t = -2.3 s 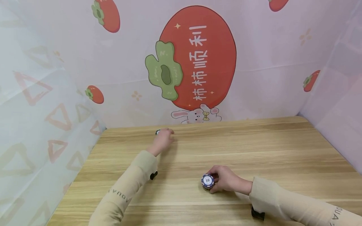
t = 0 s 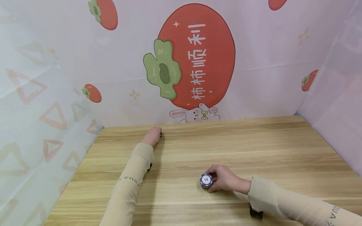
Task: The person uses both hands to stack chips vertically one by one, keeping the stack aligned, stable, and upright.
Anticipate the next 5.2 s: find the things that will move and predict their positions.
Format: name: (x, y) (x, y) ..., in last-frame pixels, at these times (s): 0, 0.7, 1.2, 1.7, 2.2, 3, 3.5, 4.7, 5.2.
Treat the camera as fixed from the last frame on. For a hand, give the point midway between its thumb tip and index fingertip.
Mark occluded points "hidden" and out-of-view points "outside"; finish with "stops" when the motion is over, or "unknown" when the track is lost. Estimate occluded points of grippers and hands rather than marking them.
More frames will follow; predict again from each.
green poker chip: (160, 134) (161, 137) (162, 140) (168, 145) (176, 152) (187, 163) (193, 168) (204, 178) (206, 179)
left hand: (157, 136) (158, 137) (159, 140) (165, 145) (176, 153) (186, 161) (190, 166) (200, 174) (202, 176)

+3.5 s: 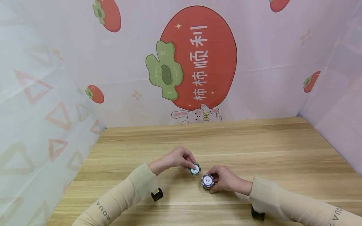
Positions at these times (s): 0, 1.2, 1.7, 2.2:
green poker chip: (195, 169) (205, 178) stops
left hand: (192, 167) (202, 175) stops

